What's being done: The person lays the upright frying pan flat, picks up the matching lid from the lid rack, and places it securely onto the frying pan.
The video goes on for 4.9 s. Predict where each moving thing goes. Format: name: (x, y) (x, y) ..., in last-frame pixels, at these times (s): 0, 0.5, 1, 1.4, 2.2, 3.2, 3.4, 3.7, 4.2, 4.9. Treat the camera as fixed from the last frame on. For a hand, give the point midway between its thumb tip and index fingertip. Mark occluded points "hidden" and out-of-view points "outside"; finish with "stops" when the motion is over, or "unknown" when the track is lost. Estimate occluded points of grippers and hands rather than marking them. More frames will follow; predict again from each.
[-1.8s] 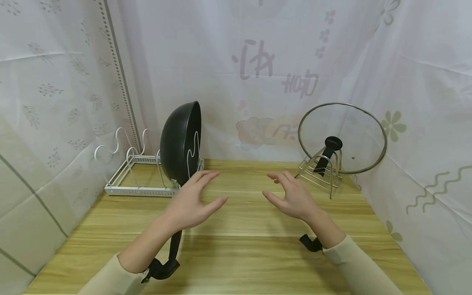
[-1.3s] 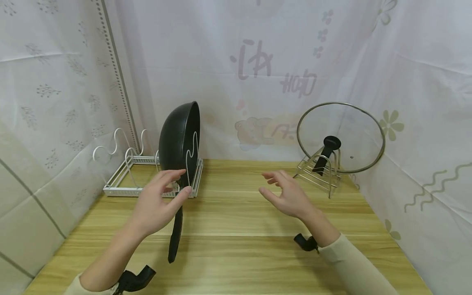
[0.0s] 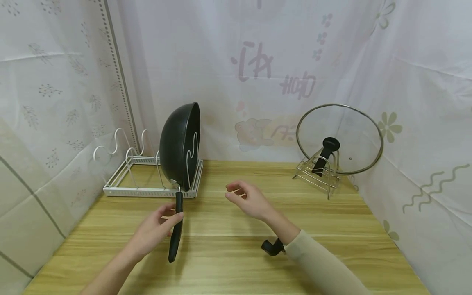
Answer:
left hand: (174, 210) (179, 219) (183, 225) (183, 226) (182, 231) (180, 234) stops
right hand: (219, 192) (205, 193) (188, 195) (172, 196) (163, 191) (166, 191) stops

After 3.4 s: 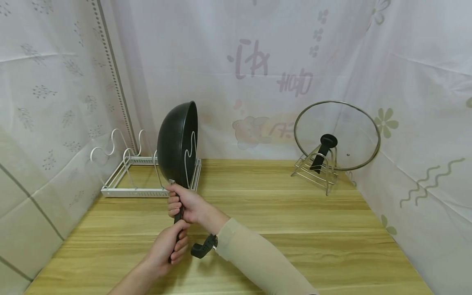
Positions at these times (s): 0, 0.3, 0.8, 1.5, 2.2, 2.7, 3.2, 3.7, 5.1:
black frying pan: (178, 147) (177, 147) (178, 147) (179, 145) (179, 141) (179, 137) (179, 133) (178, 129) (174, 114)
right hand: (164, 192) (163, 192) (164, 193) (165, 192) (165, 191) (165, 189) (164, 188) (163, 186) (159, 180)

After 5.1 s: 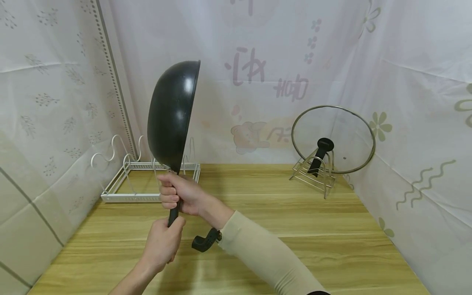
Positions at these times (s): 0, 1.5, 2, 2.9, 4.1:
black frying pan: (173, 119) (186, 112) (196, 115) (216, 119) (240, 133)
left hand: (174, 230) (186, 227) (193, 229) (203, 230) (216, 224)
right hand: (158, 183) (172, 179) (181, 179) (197, 177) (219, 176)

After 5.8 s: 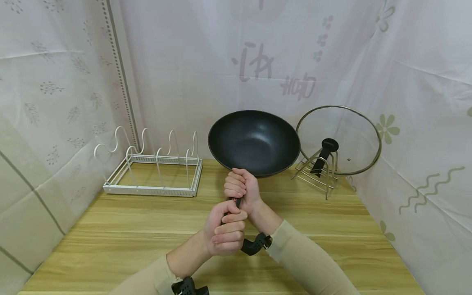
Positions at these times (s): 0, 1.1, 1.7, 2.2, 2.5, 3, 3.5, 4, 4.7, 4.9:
black frying pan: (254, 146) (255, 149) (254, 152) (255, 155) (256, 157) (256, 161) (257, 164) (257, 166) stops

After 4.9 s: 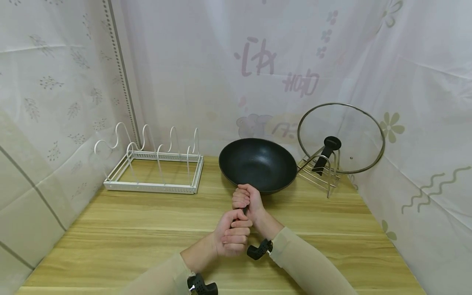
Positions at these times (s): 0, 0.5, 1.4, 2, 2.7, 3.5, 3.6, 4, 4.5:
left hand: (235, 224) (234, 225) (235, 226) (236, 225) (241, 222) (244, 218) (242, 217) (226, 216) (216, 207)
right hand: (238, 191) (238, 192) (237, 193) (236, 192) (231, 193) (239, 199) (241, 199) (254, 199) (272, 199)

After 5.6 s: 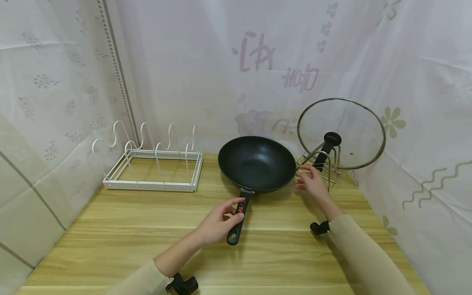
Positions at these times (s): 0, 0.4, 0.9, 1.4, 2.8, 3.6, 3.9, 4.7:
left hand: (239, 208) (240, 210) (240, 210) (239, 210) (226, 206) (220, 203) (218, 202) (212, 198)

